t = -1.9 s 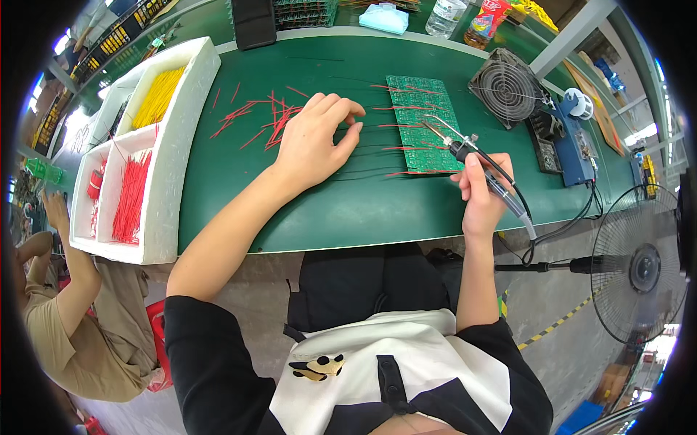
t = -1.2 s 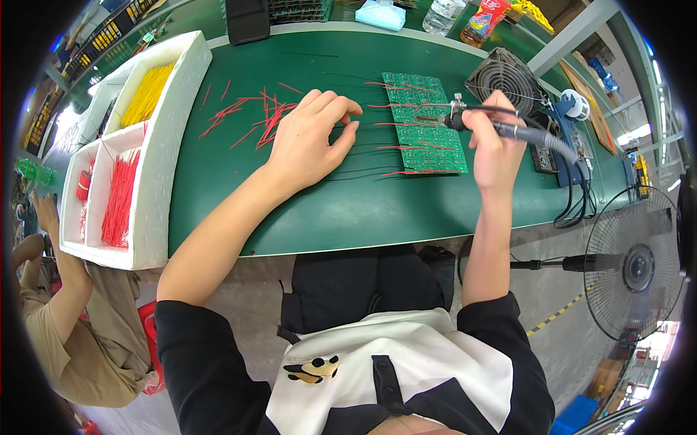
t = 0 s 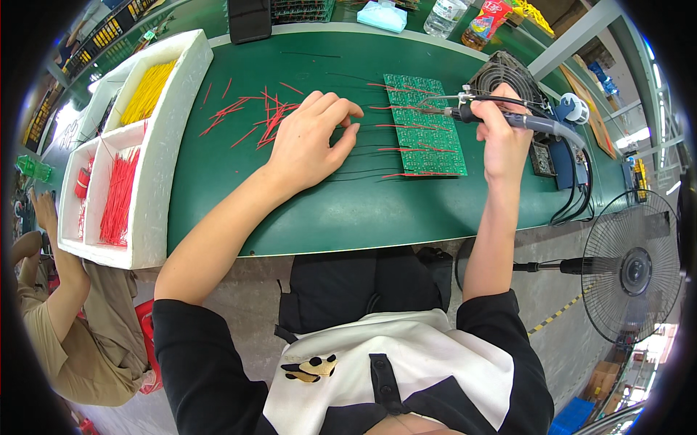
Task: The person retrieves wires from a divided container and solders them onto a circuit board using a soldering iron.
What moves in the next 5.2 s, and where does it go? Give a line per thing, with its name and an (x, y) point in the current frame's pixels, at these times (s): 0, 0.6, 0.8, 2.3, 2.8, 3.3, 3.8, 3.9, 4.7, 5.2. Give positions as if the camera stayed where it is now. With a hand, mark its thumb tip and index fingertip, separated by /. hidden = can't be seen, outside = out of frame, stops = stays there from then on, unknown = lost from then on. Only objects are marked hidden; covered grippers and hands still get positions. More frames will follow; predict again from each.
soldering iron: (487, 114) (573, 192) (584, 207) (553, 204) (544, 192) (542, 181) (491, 108) (484, 104) (468, 107) (466, 107)
bunch of yellow wires: hidden hidden hidden (128, 60) (126, 65) (151, 8) (352, 55) (357, 55) (371, 74) (372, 78)
left hand: (350, 127)/(356, 118) (330, 107)/(339, 90) (256, 124)/(260, 98) (131, 74)/(133, 71) (129, 76)/(132, 72) (166, 17)/(168, 27) (346, 76)/(346, 74) (350, 77)/(350, 72) (364, 83)/(365, 75) (363, 83)/(365, 76)
right hand: (479, 102)/(485, 113) (573, 177)/(572, 183) (582, 195)/(579, 201) (554, 197)/(547, 204) (544, 184)/(540, 189) (542, 175)/(539, 179) (485, 101)/(487, 108) (479, 98)/(482, 106) (467, 103)/(472, 112) (466, 103)/(471, 112)

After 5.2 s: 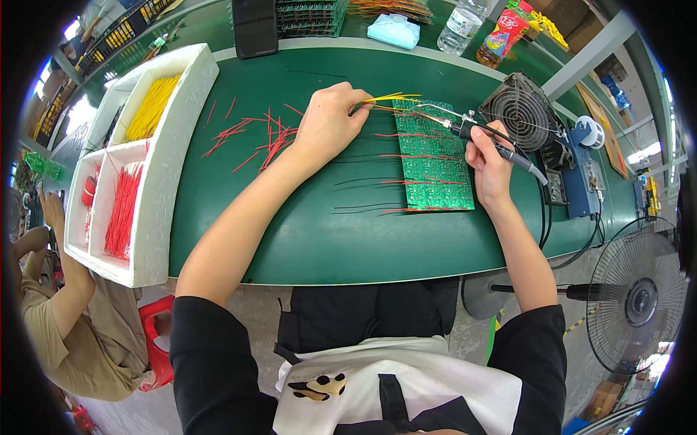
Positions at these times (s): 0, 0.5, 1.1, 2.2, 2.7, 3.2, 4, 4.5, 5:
soldering iron: (475, 134) (475, 134) (476, 135) (471, 135) (471, 136) (471, 136) (472, 137) (490, 135) (545, 154)
bunch of yellow wires: (377, 100) (375, 99) (385, 108) (381, 105) (384, 108) (383, 108) (385, 108) (384, 105) (344, 63)
left hand: (368, 106)/(370, 99) (367, 107)/(368, 98) (365, 111)/(371, 102) (366, 110)/(372, 99) (366, 109)/(374, 99) (366, 111)/(375, 100) (367, 112)/(373, 102) (367, 112)/(372, 101) (337, 79)/(339, 78)

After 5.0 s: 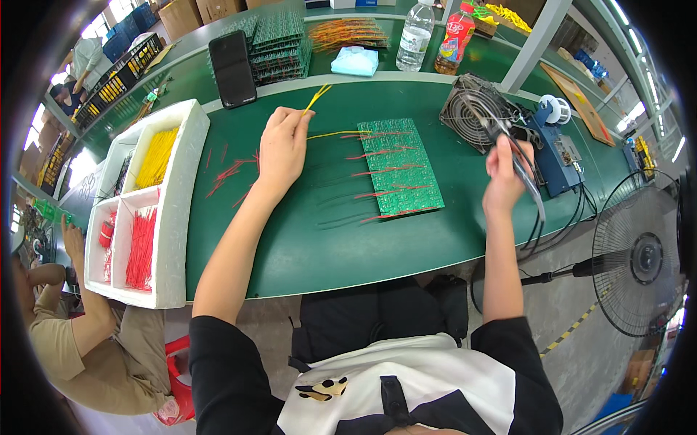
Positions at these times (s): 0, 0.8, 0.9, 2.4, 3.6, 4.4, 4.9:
soldering iron: (504, 141) (502, 179) (502, 178) (446, 159) (503, 166) (505, 181) (498, 178)
bunch of yellow wires: (313, 102) (327, 141) (331, 139) (358, 136) (358, 137) (322, 112) (349, 147)
yellow wire: hidden (344, 150) (347, 150) (370, 149) (367, 150) (351, 151) (351, 151)
left hand: (309, 117)/(311, 116) (329, 153)/(326, 154) (331, 153)/(329, 152) (354, 151)/(355, 145) (352, 148)/(351, 142) (322, 126)/(323, 133) (344, 160)/(340, 160)
right hand: (502, 141)/(505, 148) (500, 169)/(500, 178) (499, 168)/(500, 176) (445, 149)/(453, 159) (506, 159)/(506, 169) (501, 170)/(505, 177) (497, 172)/(497, 179)

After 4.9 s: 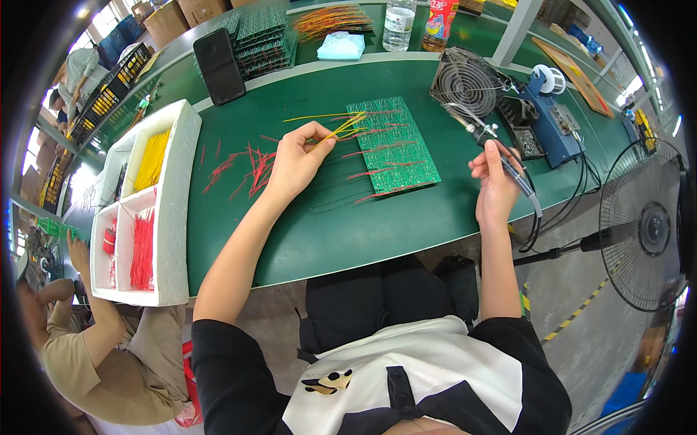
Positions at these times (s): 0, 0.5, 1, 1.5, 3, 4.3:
soldering iron: (493, 149) (453, 147) (446, 148) (447, 150) (451, 149) (516, 171)
bunch of yellow wires: (339, 130) (354, 146) (356, 147) (356, 145) (362, 146) (332, 106)
yellow wire: hidden (363, 145) (361, 145) (359, 146) (366, 147) (349, 150)
left hand: (334, 144)/(331, 145) (344, 153)/(344, 146) (348, 151)/(347, 144) (348, 151)/(348, 144) (348, 152)/(352, 145) (323, 124)/(323, 126)
right hand: (491, 143)/(492, 150) (451, 138)/(462, 150) (448, 138)/(458, 150) (447, 139)/(458, 151) (450, 138)/(459, 151) (508, 161)/(515, 167)

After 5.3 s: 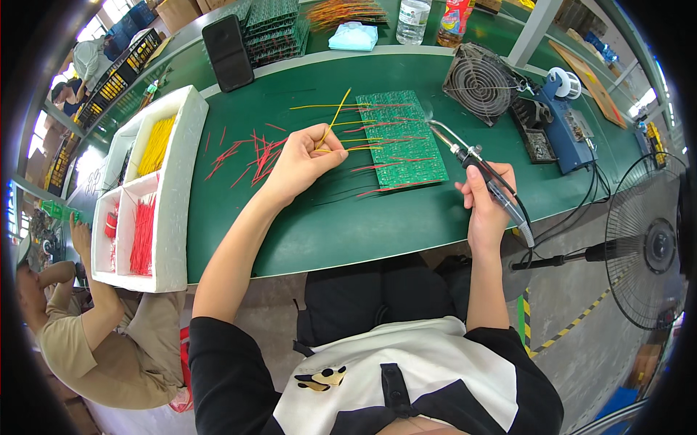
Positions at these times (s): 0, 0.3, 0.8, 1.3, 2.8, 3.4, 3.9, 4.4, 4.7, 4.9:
soldering iron: (484, 174) (471, 202) (453, 206) (448, 204) (451, 204) (452, 204) (459, 206) (520, 179) (530, 182) (527, 179)
bunch of yellow wires: (334, 119) (345, 130) (355, 134) (354, 134) (354, 134) (353, 133) (354, 134) (364, 148) (356, 128) (376, 148)
left hand: (345, 153)/(334, 157) (350, 162)/(345, 164) (349, 167)/(344, 169) (349, 166)/(344, 171) (353, 165)/(346, 170) (351, 164)/(345, 168) (352, 165)/(346, 168) (356, 164)/(347, 166) (336, 141)/(334, 144) (344, 150)/(352, 145)
right hand: (474, 168)/(482, 171) (467, 202)/(478, 204) (440, 204)/(455, 204) (436, 205)/(450, 203) (440, 203)/(451, 203) (440, 204)/(452, 203) (447, 206)/(460, 204) (517, 176)/(521, 183) (522, 173)/(524, 180) (524, 173)/(524, 180)

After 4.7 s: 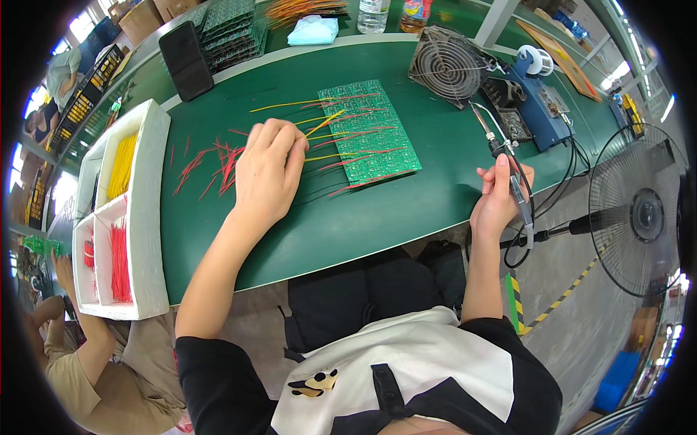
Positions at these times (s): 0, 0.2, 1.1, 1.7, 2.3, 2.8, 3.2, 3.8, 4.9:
soldering iron: (507, 163) (504, 160) (468, 183) (441, 203) (438, 204) (435, 204) (436, 205) (435, 206) (493, 153)
bunch of yellow wires: (320, 125) (343, 144) (337, 177) (337, 180) (339, 180) (338, 180) (339, 180) (339, 180) (302, 201)
left hand: (300, 141)/(298, 144) (309, 150)/(317, 143) (324, 182)/(324, 180) (325, 186)/(326, 183) (327, 186)/(327, 184) (325, 185)/(325, 183) (325, 185)/(326, 182) (326, 186)/(327, 184) (228, 173)/(222, 164)
right hand: (499, 155)/(502, 162) (501, 155)/(502, 162) (462, 179)/(467, 180) (434, 203)/(443, 204) unknown

